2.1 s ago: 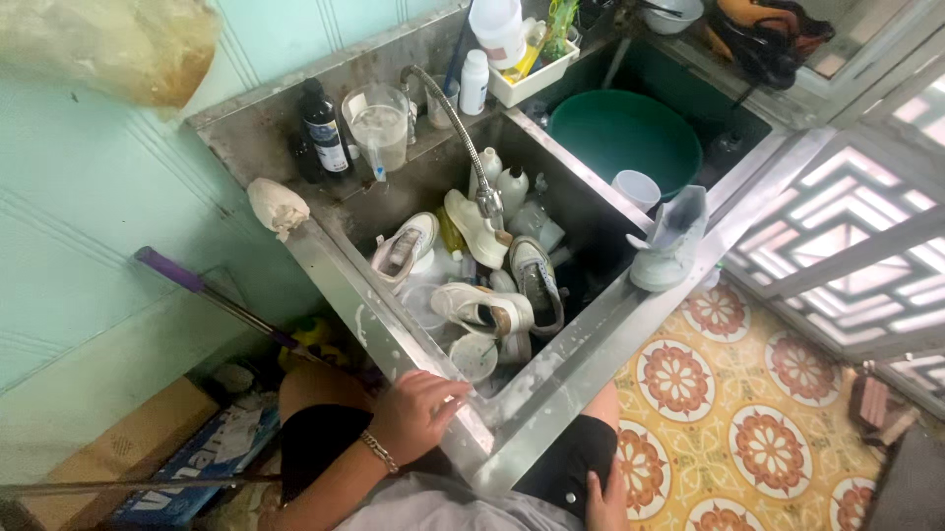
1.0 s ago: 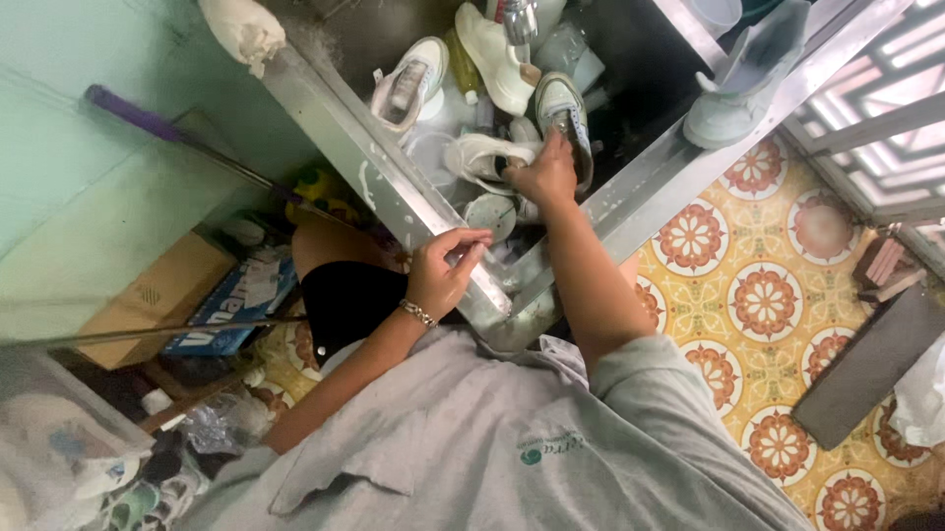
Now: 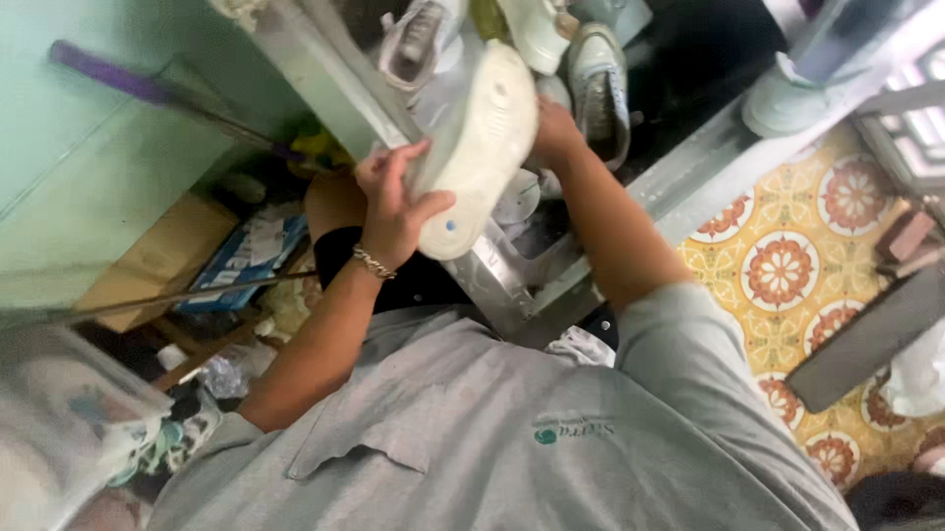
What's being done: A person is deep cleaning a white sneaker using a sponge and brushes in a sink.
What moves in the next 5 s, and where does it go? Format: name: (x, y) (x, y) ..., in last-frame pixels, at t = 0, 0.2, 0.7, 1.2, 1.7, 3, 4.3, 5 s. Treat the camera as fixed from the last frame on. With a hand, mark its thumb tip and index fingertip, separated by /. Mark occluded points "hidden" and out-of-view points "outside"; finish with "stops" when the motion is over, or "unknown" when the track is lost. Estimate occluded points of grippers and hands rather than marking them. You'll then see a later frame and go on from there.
white sneaker with cream sole: (478, 148) (466, 141) (468, 135) (479, 151) (484, 159) (529, 197) stops
yellow scrub brush: hidden hidden hidden hidden (559, 166) (579, 180) (576, 186) (585, 188)
left hand: (446, 202)/(428, 147) (436, 183)/(431, 151) (464, 225)/(433, 163) (475, 235)/(441, 163) (486, 232)/(399, 146) (506, 269)/(486, 226) (498, 367)/(506, 352) (484, 329)/(495, 324)
right hand: (511, 139)/(508, 124) (501, 129)/(501, 103) (545, 125)/(566, 88) (520, 207)/(526, 204) (565, 137)/(546, 154) (559, 194)/(583, 146) (547, 190)/(591, 144) (544, 201)/(597, 151)

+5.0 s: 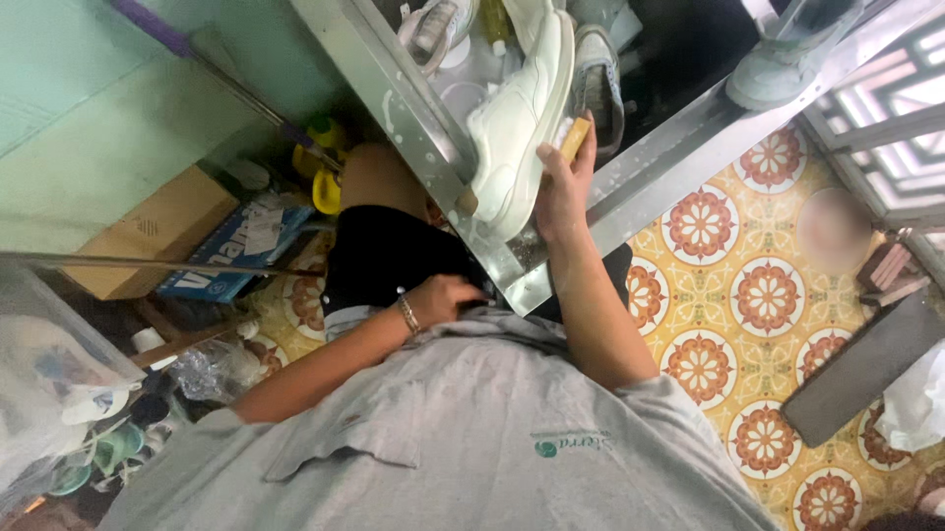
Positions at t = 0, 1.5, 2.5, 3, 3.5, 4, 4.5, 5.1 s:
white sneaker with cream sole: (521, 125) (594, 100) (600, 104) (597, 106) (592, 100) (580, 100) stops
yellow scrub brush: (571, 142) (626, 88) (659, 66) (657, 71) (639, 81) (635, 86) (637, 90) (639, 79)
left hand: (470, 305)/(482, 299) (632, 118)/(622, 65) (627, 129)/(625, 66) (612, 138)/(622, 66) (639, 152)/(622, 68) (623, 132)/(612, 62) (617, 132)/(607, 74) (589, 132)/(600, 59)
right hand: (532, 147)/(584, 112) (632, 100)/(644, 72) (642, 96)/(649, 74) (640, 108)/(643, 81) (612, 128)/(622, 120) (604, 117)/(613, 95) (613, 112)/(631, 72) (631, 101)/(645, 74)

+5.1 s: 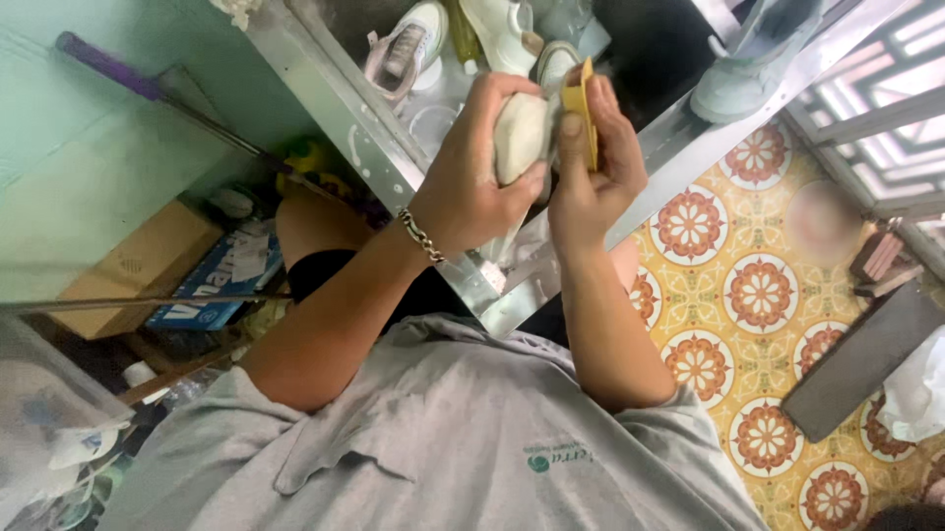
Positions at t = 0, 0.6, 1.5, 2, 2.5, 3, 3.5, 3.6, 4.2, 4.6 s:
white sneaker with cream sole: (521, 143) (505, 149) (486, 136) (493, 116) (487, 130) (491, 154) (482, 156) (486, 162) (483, 188) (479, 181)
yellow scrub brush: (579, 117) (556, 134) (519, 157) (507, 166) (518, 162) (542, 150) (539, 153) (533, 151) (538, 156) (527, 154)
left hand: (536, 168)/(539, 98) (540, 149)/(521, 97) (475, 130)/(497, 93) (448, 84)/(494, 81) (439, 81)/(483, 76) (437, 92)/(478, 85) (445, 119)/(472, 106) (462, 130)/(476, 116) (456, 163)/(469, 137) (464, 159)/(478, 132)
right hand: (573, 138)/(584, 112) (555, 138)/(574, 114) (526, 162)/(532, 136) (518, 169)/(513, 157) (520, 167)/(530, 141) (527, 167)/(537, 152) (533, 166)/(546, 146) (532, 154)/(544, 133) (532, 166)/(545, 145) (527, 163)/(536, 140)

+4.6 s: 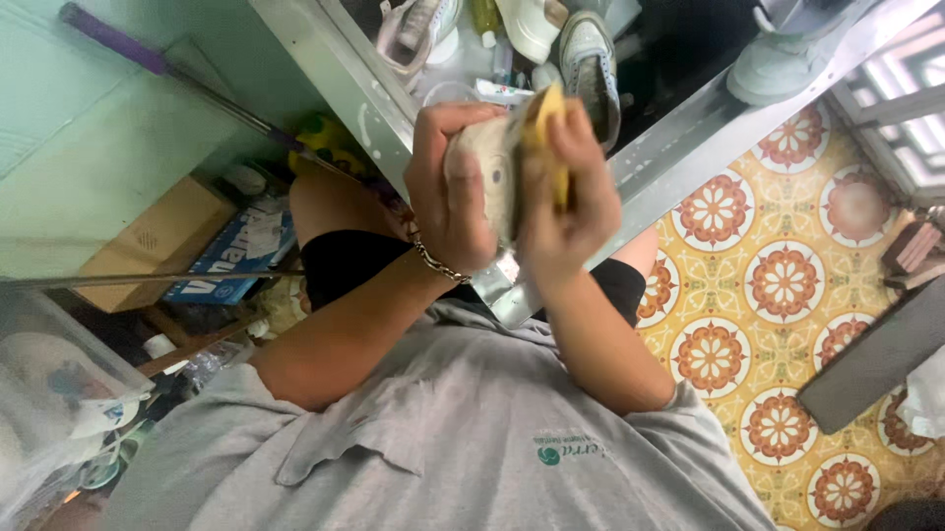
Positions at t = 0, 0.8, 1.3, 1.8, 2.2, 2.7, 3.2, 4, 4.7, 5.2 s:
white sneaker with cream sole: (492, 173) (502, 171) (564, 156) (587, 164) (582, 185) (600, 172) (603, 168) (601, 172) (592, 178) (618, 175)
yellow scrub brush: (545, 142) (546, 112) (603, 105) (635, 120) (616, 142) (654, 119) (662, 126) (661, 116) (708, 105) (598, 263)
left hand: (476, 150)/(492, 118) (461, 143)/(517, 105) (586, 187)/(593, 114) (633, 175)/(617, 119) (608, 197)/(620, 124) (617, 202)/(626, 119) (614, 200)/(628, 126) (618, 205)/(623, 152) (591, 215)/(615, 137) (622, 257)/(623, 155)
right hand: (544, 152)/(555, 127) (541, 135)/(549, 112) (602, 167)/(589, 160) (625, 184)/(617, 185) (636, 172)/(633, 153) (638, 160)/(644, 143) (653, 163)/(657, 180) (647, 172)/(636, 184) (679, 130)/(678, 115) (594, 306)/(652, 192)

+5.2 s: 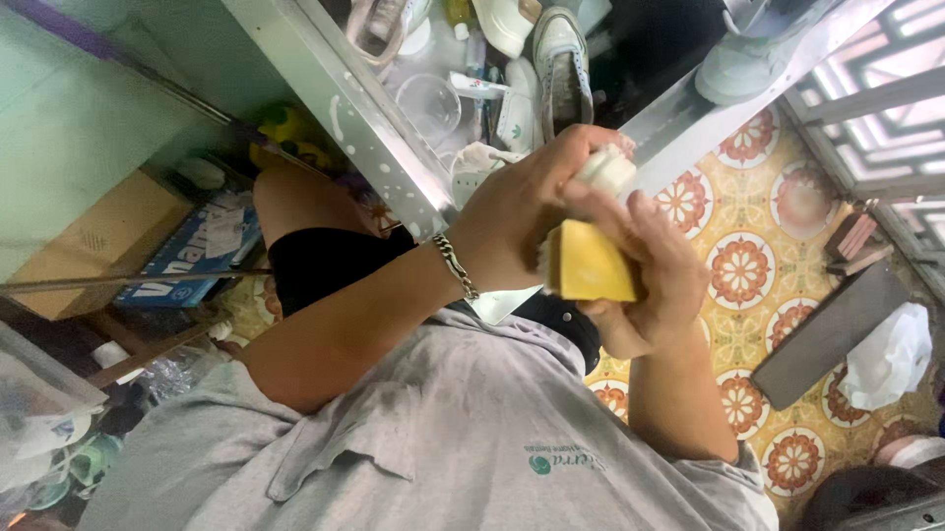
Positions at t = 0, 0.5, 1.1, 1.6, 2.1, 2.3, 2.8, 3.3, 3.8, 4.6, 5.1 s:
white sneaker with cream sole: (605, 174) (496, 133) (402, 131) (468, 157) (506, 184) (504, 189) (503, 183) stops
yellow scrub brush: (591, 263) (652, 170) (593, 172) (557, 173) (501, 245) (538, 210) (512, 235) (526, 220) (509, 237) (538, 206) (484, 269)
left hand: (608, 254)/(611, 154) (523, 165)/(500, 87) (408, 199)/(378, 163) (509, 230)/(481, 172) (516, 227)/(518, 185) (522, 243)/(512, 183) (510, 240)/(512, 185) (537, 239)/(519, 183) (517, 245)/(515, 187) (516, 244)/(506, 190) (511, 256)/(501, 204)
right hand: (586, 304)/(645, 193) (675, 192)/(684, 144) (498, 196)/(490, 178) (557, 194)/(558, 133) (514, 203)/(525, 221) (560, 167)/(572, 199) (522, 198)/(531, 219) (550, 172)/(567, 206) (524, 203)/(532, 228) (546, 165)/(559, 198) (491, 221)/(508, 245)

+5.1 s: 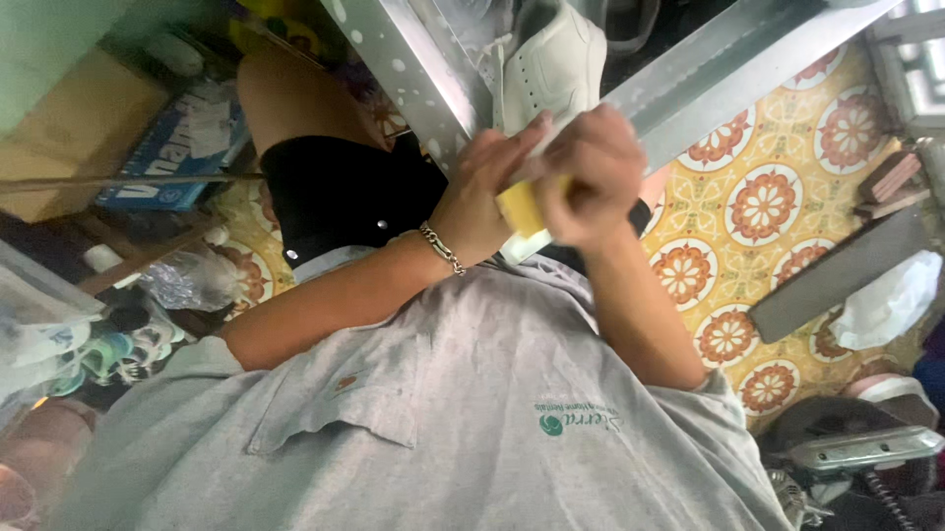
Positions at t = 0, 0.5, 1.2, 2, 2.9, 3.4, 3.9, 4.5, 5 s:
white sneaker with cream sole: (551, 89) (551, 97) (545, 109) (549, 95) (538, 130) (529, 129) stops
yellow scrub brush: (523, 205) (596, 135) (584, 128) (531, 185) (630, 103) (541, 165) (573, 144) (610, 111) (551, 154)
left hand: (547, 186)/(544, 121) (534, 194)/(540, 122) (522, 192)/(517, 144) (503, 201)/(527, 132) (485, 195)/(496, 158) (476, 196)/(496, 153) (482, 200)/(493, 155) (481, 197)/(495, 150) (472, 197)/(492, 150)
right hand: (537, 147)/(553, 177) (614, 83)/(630, 125) (602, 75)/(620, 119) (553, 119)/(570, 155) (654, 43)/(674, 97) (600, 107)/(601, 132) (598, 96)/(610, 135) (645, 55)/(666, 107) (621, 115)/(620, 136)

